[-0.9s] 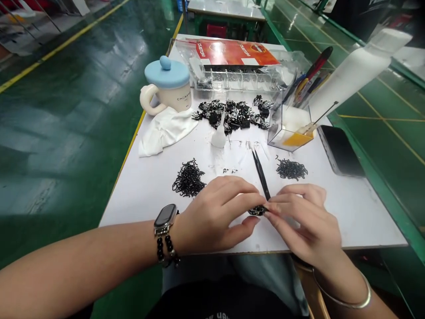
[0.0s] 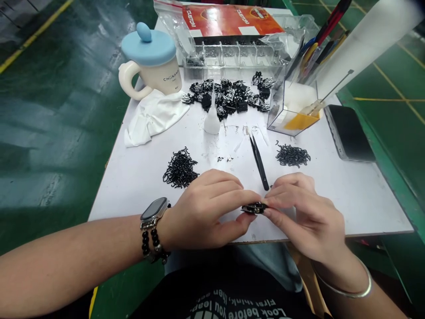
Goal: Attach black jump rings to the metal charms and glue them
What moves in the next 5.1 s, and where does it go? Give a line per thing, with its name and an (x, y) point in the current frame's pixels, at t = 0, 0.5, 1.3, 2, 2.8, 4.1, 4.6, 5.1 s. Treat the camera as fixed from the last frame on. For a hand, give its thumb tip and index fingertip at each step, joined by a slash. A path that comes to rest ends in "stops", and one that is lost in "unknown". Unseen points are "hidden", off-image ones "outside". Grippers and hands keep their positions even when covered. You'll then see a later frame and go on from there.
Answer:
black and silver metal charm: (254, 208) (253, 210) (252, 210) (249, 204) (248, 201) (245, 202) (243, 196) (246, 197)
small white glue bottle: (212, 121) (212, 121) (212, 121) (212, 121) (212, 121) (209, 120) (300, 112) (319, 155)
left hand: (250, 213)/(260, 203) (255, 221)/(253, 209) (247, 221)/(248, 207) (254, 210)/(245, 199) (251, 204)/(243, 196) (247, 208)/(239, 197) (245, 200)/(238, 192) (248, 199)/(239, 192)
right hand: (266, 210)/(266, 209) (260, 212)/(261, 216) (256, 202)/(261, 215) (241, 216)/(248, 190) (246, 214)/(247, 190) (207, 126)/(218, 115) (306, 101)/(300, 124) (317, 155)/(320, 166)

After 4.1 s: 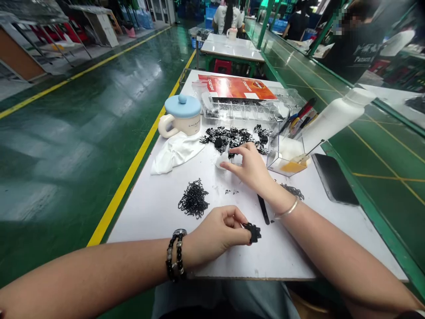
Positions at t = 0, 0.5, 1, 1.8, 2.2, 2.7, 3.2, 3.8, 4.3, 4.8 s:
small white glue bottle: (223, 159) (289, 168) (301, 200) (301, 202) (309, 204) (303, 212) (307, 177) (231, 165) stops
thin metal applicator stick: (311, 152) (311, 152) (311, 152) (311, 152) (311, 152) (311, 152) (311, 152) (311, 152) (315, 151) (293, 181)
left hand: (253, 238)/(246, 227) (252, 231)/(245, 223) stops
right hand: (221, 164)/(230, 156) (294, 161)/(291, 173) (302, 200)/(306, 208) (299, 203)/(305, 207) (310, 204)/(313, 208) (299, 216)/(298, 215) (312, 172)/(309, 174) (262, 163)/(270, 145) (315, 148)/(325, 137) (313, 164)/(332, 157)

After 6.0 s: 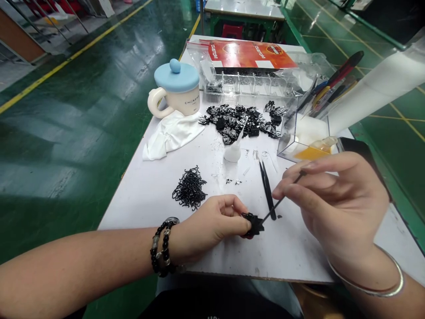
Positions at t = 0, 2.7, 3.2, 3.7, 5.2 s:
black and silver metal charm: (253, 225) hidden (249, 223) (247, 217) (246, 214)
thin metal applicator stick: (282, 198) (345, 128) stops
right hand: (283, 190)/(310, 173) (289, 178)/(285, 177) (256, 234)/(250, 208) (254, 224)/(251, 206) (251, 220)/(250, 207)

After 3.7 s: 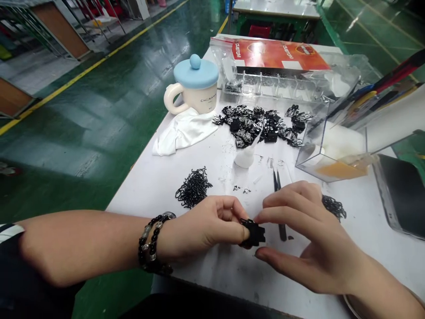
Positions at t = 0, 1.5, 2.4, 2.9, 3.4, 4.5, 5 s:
black and silver metal charm: (253, 234) (252, 230) (255, 228) (259, 230) (267, 222) (254, 237) hidden
left hand: (253, 239)/(246, 225) (258, 236)/(247, 224) (267, 232)/(252, 224) (264, 226)/(256, 221) (259, 220)/(258, 226) (263, 258)/(253, 235) (255, 277)/(255, 231)
right hand: (260, 244)/(259, 223) (257, 237)/(258, 223) (260, 236)/(259, 221) (262, 237)/(264, 221) (270, 230)/(267, 219) (256, 245)/(253, 232) unknown

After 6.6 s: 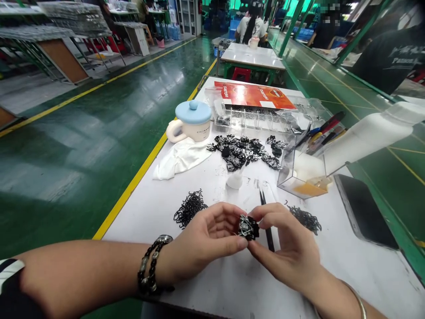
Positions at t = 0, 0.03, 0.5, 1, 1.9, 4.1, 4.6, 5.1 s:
small white glue bottle: (235, 180) (235, 180) (235, 180) (235, 180) hidden hidden (227, 173) (227, 173)
black and silver metal charm: (248, 228) (248, 228) (246, 230) (249, 239) (245, 240) (245, 242) (249, 263) (248, 258)
left hand: (249, 247)/(247, 218) (249, 246)/(247, 218) (245, 245)/(242, 223) (252, 252)/(242, 229) (253, 257)/(242, 229) (253, 259)/(240, 232) (258, 289)/(247, 251) (248, 277)/(248, 246)
right hand: (253, 235)/(262, 232) (252, 236)/(262, 233) (253, 239)/(257, 228) (253, 205)/(257, 182) unknown

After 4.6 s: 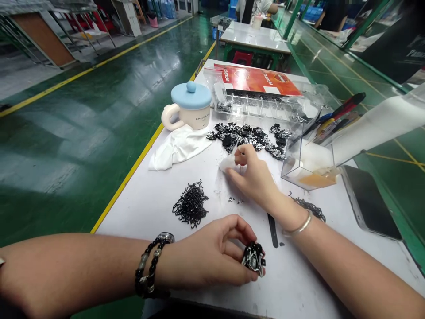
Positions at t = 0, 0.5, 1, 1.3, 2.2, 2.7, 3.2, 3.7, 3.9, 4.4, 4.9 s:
black and silver metal charm: (254, 258) (253, 252) (254, 247) (252, 244) (250, 234) (252, 236) (251, 234) (251, 235) (251, 235) (251, 235) (252, 239)
tiny black metal ring piece: hidden (239, 201) (259, 215) (254, 213) (262, 231) (259, 236) (257, 231) (258, 232) (257, 231) (257, 232) (258, 236)
left hand: (265, 285)/(251, 244) (253, 271)/(252, 239) (255, 269)/(253, 233) (253, 265)/(252, 232) (253, 251)/(252, 221) (253, 252)/(254, 222) (253, 248)/(254, 219) (251, 250)/(251, 220) (251, 250)/(252, 222) (248, 248)/(254, 222) (242, 249)/(257, 227)
right hand: (234, 171)/(238, 156) (244, 201)/(243, 204) (264, 209)/(264, 219) (261, 218)/(258, 213) (263, 239)/(262, 231) (259, 241)/(259, 236) (264, 231)/(263, 237) (269, 235)/(265, 239) (269, 235)/(266, 239) (268, 235)/(269, 242) (265, 240)/(268, 251)

